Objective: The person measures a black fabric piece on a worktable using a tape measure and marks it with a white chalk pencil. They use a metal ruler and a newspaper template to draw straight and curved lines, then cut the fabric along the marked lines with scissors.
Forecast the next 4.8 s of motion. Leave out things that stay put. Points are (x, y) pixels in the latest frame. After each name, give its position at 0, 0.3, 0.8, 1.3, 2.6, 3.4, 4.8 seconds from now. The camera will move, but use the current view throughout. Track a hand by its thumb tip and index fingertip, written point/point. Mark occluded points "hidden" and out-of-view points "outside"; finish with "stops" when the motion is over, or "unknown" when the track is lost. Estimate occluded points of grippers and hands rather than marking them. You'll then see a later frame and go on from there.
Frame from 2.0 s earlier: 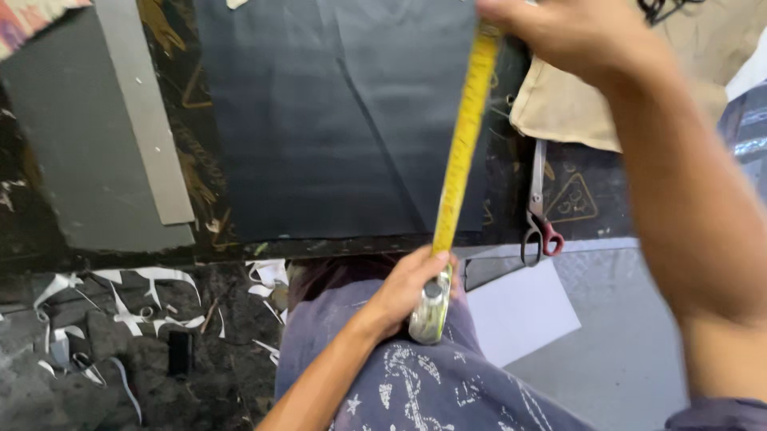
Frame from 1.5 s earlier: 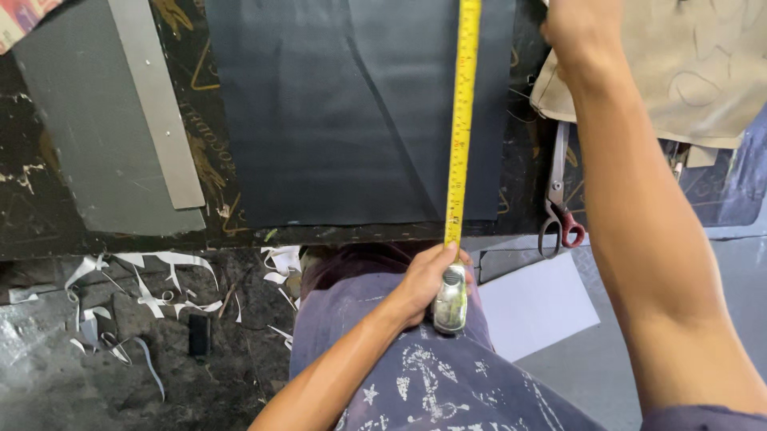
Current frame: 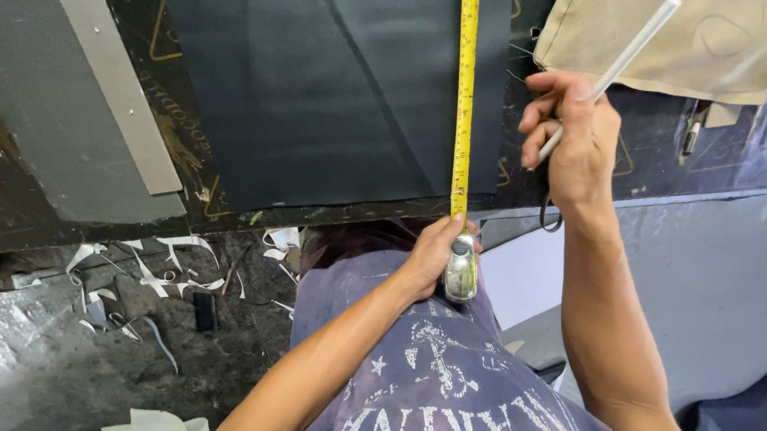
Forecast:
tape measure with silver case and yellow blade: (460, 268) (458, 269) (466, 270) (482, 264) (475, 267) (471, 270) (347, 261)
white chalk pencil: (605, 81) (566, 113) (565, 137) (568, 154) (552, 242) (521, 246) (530, 244)
left hand: (458, 215)/(475, 231) (458, 214)/(473, 230) (467, 215)/(482, 233) (484, 211)/(502, 230) (476, 214)/(494, 230) (473, 216)/(492, 231) (337, 204)/(361, 190)
right hand: (589, 77)/(536, 82) (568, 103)/(503, 123) (532, 109)/(509, 108) (538, 128)/(518, 122) (516, 210)/(512, 198) (495, 210)/(497, 196) (509, 206)/(508, 194)

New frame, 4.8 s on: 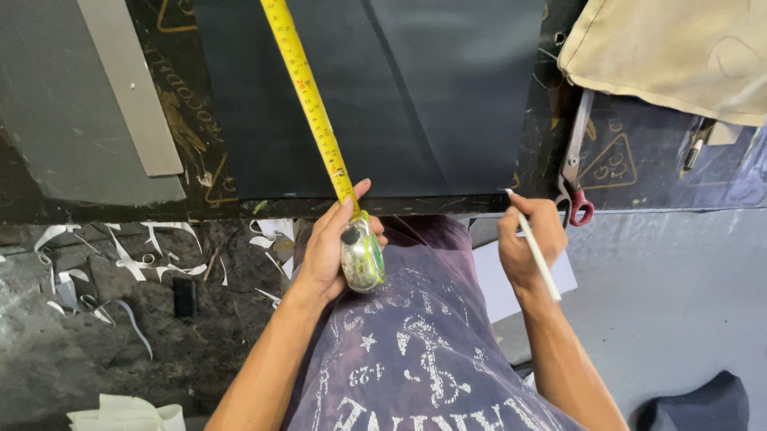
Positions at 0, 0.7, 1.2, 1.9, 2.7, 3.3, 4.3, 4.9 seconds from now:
tape measure with silver case and yellow blade: (361, 255) (364, 254) (305, 221) (197, 128) (172, 114) stops
white chalk pencil: (533, 245) outside outside outside outside outside outside outside
left hand: (347, 197)/(369, 183) (347, 198)/(367, 184) (302, 160)/(258, 125) (201, 114)/(140, 56) outside outside outside outside
right hand: (515, 207)/(515, 196) outside outside outside outside outside outside outside

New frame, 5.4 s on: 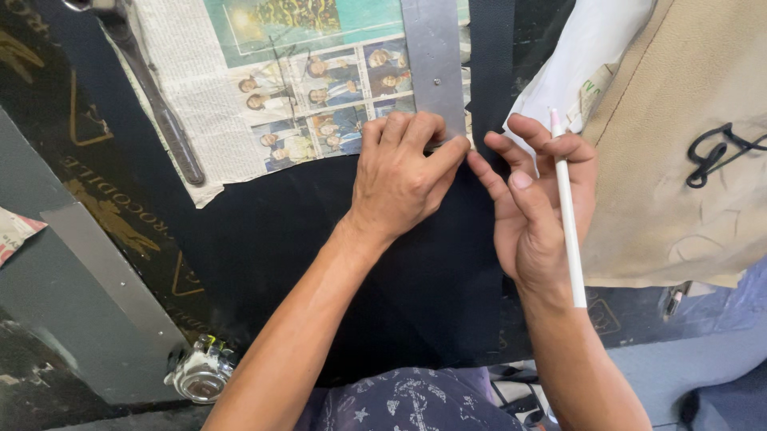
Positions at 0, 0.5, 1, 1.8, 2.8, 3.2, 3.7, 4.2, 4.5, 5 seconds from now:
white chalk pencil: (567, 208) (565, 221) (555, 213) (555, 209) (570, 218) (505, 208) (492, 215) (486, 207) (483, 199) (483, 201)
left hand: (458, 155)/(461, 144) (467, 159)/(462, 146) (461, 167)/(464, 148) (456, 167)/(461, 150) (450, 176)/(466, 156) (443, 182)/(467, 155) (344, 222)/(333, 204) (249, 218)/(215, 192) (248, 207)/(215, 184) (268, 184)/(244, 154)
right hand: (515, 175)/(549, 146) (516, 187)/(551, 161) (505, 183)/(541, 155) (507, 178)/(541, 143) (542, 178)/(565, 166) (491, 168)/(487, 163) (494, 191)/(480, 183) (488, 184)/(479, 178) (485, 182)/(476, 175) (483, 184)/(473, 175)

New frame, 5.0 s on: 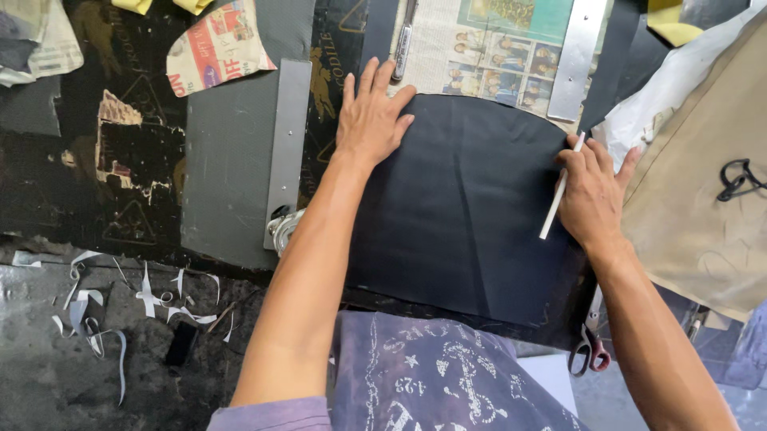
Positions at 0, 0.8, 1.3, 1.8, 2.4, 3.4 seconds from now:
tape measure with silver case and yellow blade: (285, 231) (304, 230) (307, 252) (380, 349) (294, 266) hidden
white chalk pencil: (562, 187) (598, 231) (587, 318) (391, 293) (459, 221) (370, 231)
left hand: (410, 119)/(412, 88) (328, 253)/(300, 191) (335, 283)/(291, 214) (394, 387)/(376, 297) (323, 283)/(271, 235) (159, 99)/(139, 64)
right hand: (566, 173)/(563, 161) (591, 200)/(601, 183) (554, 278)/(538, 248) (379, 330)/(385, 314) (431, 249)/(426, 238) (349, 252)/(358, 241)

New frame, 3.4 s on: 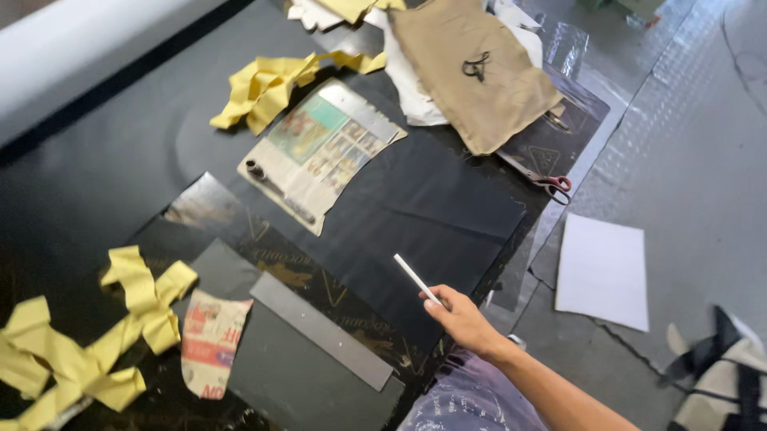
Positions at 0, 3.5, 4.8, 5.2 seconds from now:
white chalk pencil: (417, 280) (546, 100) (676, 157) (611, 168)
long tan straightedge ruler: (557, 110) hidden (597, 151) (555, 185)
left hand: (227, 397)/(194, 395) (284, 277)/(267, 274) (503, 141)/(501, 111) (433, 157)/(413, 143)
right hand: (426, 303)/(420, 295) (538, 123)/(549, 116) (667, 165)/(661, 167) outside

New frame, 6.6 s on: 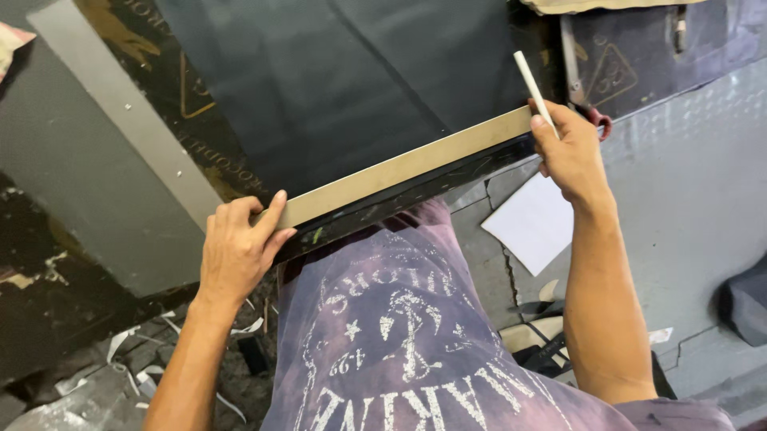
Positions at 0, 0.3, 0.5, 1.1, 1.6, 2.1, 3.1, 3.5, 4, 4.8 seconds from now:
white chalk pencil: (536, 95) (540, 96) (542, 98) (563, 87) (627, 152) (522, 193) (513, 187) (490, 193) (478, 190) (369, 267)
long tan straightedge ruler: (401, 169) (411, 167) (414, 167) (414, 166) (421, 166) (407, 171) (396, 170) stops
left hand: (290, 232)/(282, 194) (298, 234)/(288, 195) (300, 236)/(293, 197) (299, 237)/(293, 199) (327, 194)/(340, 163) (357, 204)/(404, 176) (352, 201)/(400, 173) (354, 204)/(402, 174) (355, 203)/(402, 172) (339, 200)/(394, 177)
right hand: (537, 119)/(529, 105) (537, 122)/(533, 108) (539, 122)/(535, 109) (556, 115)/(550, 108) (603, 158)/(582, 161) (516, 177)/(526, 160) (512, 170)/(524, 151) (489, 178)/(506, 156) (480, 179)/(498, 158) (356, 257)/(361, 244)

